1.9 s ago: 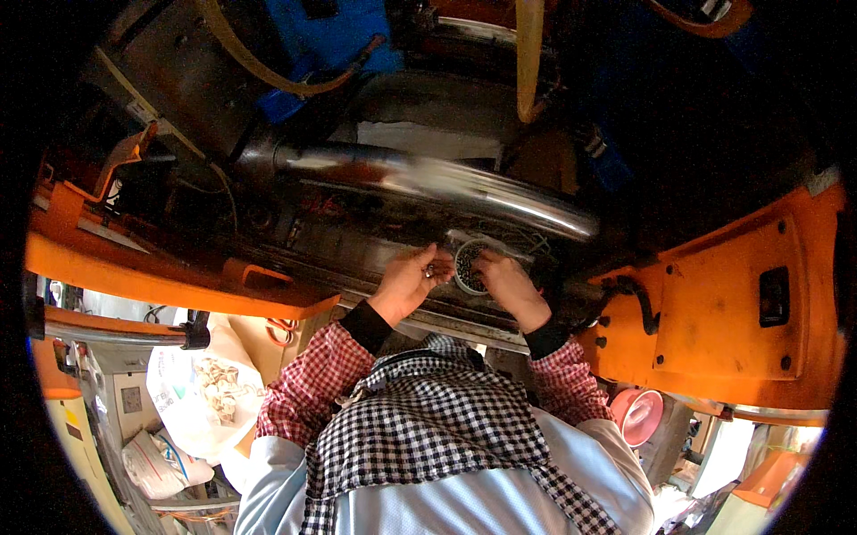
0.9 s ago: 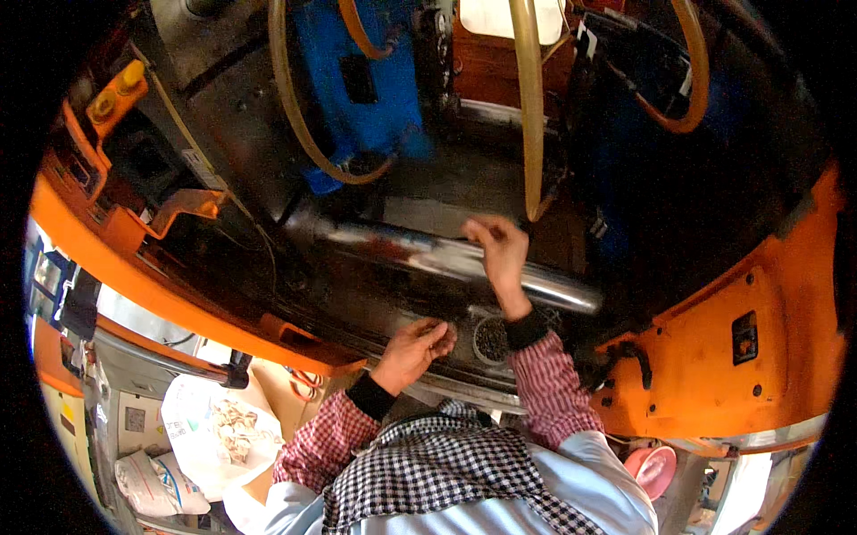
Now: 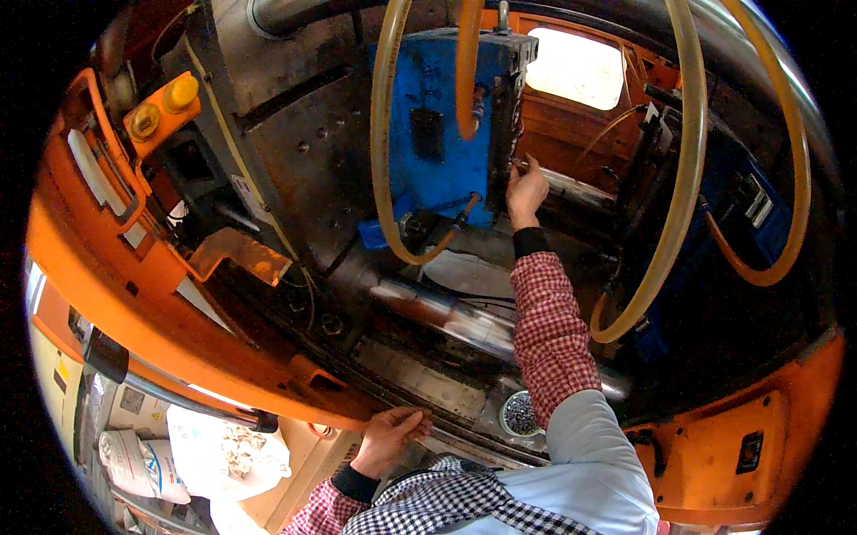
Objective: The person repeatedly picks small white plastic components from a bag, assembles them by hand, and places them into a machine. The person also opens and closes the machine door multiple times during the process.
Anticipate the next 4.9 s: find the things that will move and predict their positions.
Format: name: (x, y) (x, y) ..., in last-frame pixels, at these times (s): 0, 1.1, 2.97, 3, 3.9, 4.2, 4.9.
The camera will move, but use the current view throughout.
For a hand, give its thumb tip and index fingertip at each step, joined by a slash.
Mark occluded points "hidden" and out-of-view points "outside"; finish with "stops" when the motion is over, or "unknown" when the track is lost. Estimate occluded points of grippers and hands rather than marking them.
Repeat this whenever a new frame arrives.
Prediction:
left hand: (417, 413)/(426, 411) (435, 365)/(451, 369) (417, 346)/(441, 353) (413, 349)/(439, 356) (427, 403)/(433, 403) (424, 411)/(438, 423) (442, 427)/(449, 438)
right hand: (517, 169)/(530, 157) (477, 275)/(475, 276) (495, 253)/(496, 246) (514, 212)/(515, 207) (522, 140)/(525, 115) (521, 375)/(518, 367) (523, 418)/(523, 409)

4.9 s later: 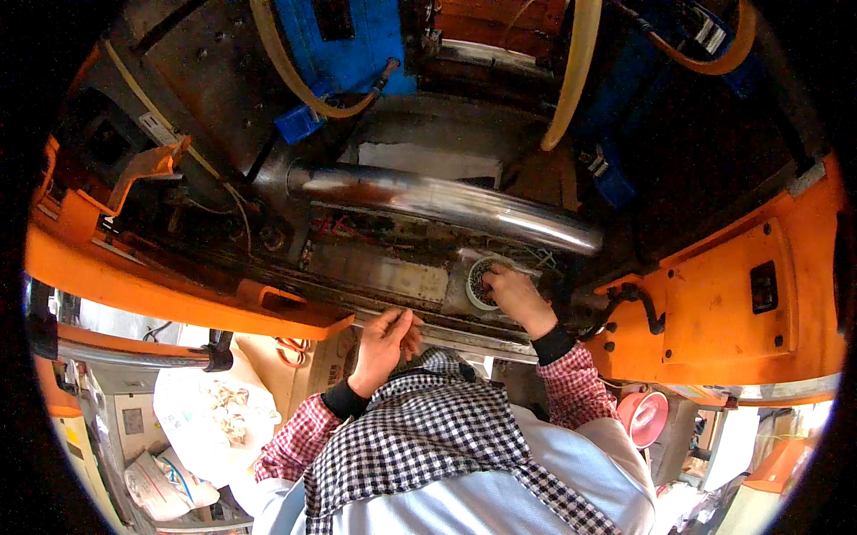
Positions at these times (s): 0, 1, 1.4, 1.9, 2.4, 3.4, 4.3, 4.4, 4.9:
orange sliding machine door: (161, 288) (161, 288) (161, 288) (161, 288) (85, 241) (463, 154) (337, 232) stops
white plastic runner with round parts: hidden hidden hidden hidden hidden hidden (260, 416) (260, 416) (248, 436)
small metal insert: hidden (437, 32) outside outside hidden hidden hidden hidden hidden
left hand: (406, 314)/(418, 325) (377, 314)/(389, 327) (356, 323)/(366, 328) (360, 320)/(372, 327) (197, 359)/(159, 349) (567, 445)/(576, 419) (435, 433)/(442, 420) (338, 418)/(331, 406) (272, 471)/(276, 462)
right hand: (491, 290)/(490, 281) (448, 41)/(451, 32) outside outside (441, 3)/outside (430, 376)/(435, 369) (329, 391)/(324, 384) (286, 406)/(279, 396) (232, 413)/(237, 417)

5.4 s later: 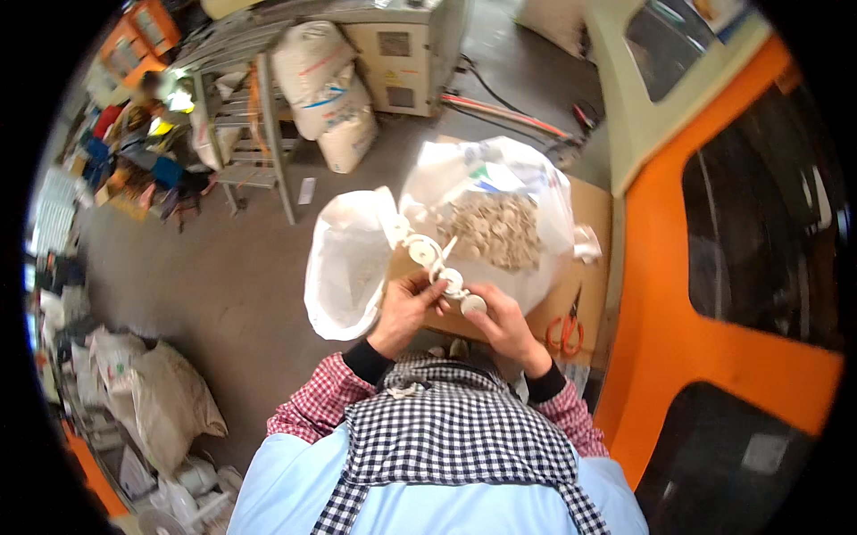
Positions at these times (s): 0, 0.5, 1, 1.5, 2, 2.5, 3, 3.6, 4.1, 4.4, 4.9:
white plastic runner with round parts: (434, 263) (434, 272) (499, 280) (454, 236) (460, 262) (443, 232) (455, 239) (472, 261) (437, 258) (435, 259) (441, 256)
left hand: (444, 283)/(449, 282) (437, 279)/(441, 277) (458, 291)/(473, 269) (456, 255)/(460, 252) (455, 266)/(462, 270) (450, 250)/(452, 248) (444, 252)/(447, 249) (449, 269)/(462, 255) (433, 253)/(444, 256) (436, 260)/(442, 265) (443, 261)/(450, 258)
right hand: (471, 310)/(470, 286) (472, 301)/(465, 281) (509, 245)/(498, 257) (478, 273)/(478, 271) (477, 293)/(476, 285) (479, 251)/(468, 263) (480, 250)/(478, 262) (500, 243)/(482, 227) (462, 270)/(454, 241) (471, 261)/(458, 246) (474, 281)/(469, 271)

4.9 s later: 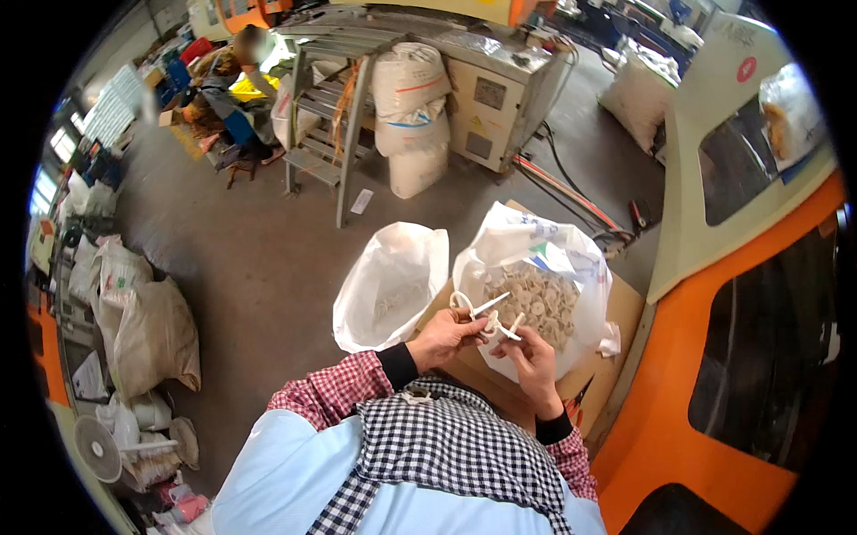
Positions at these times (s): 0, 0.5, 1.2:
right hand: (506, 345)/(504, 335) (534, 314)/(529, 324) (503, 330)/(498, 323)

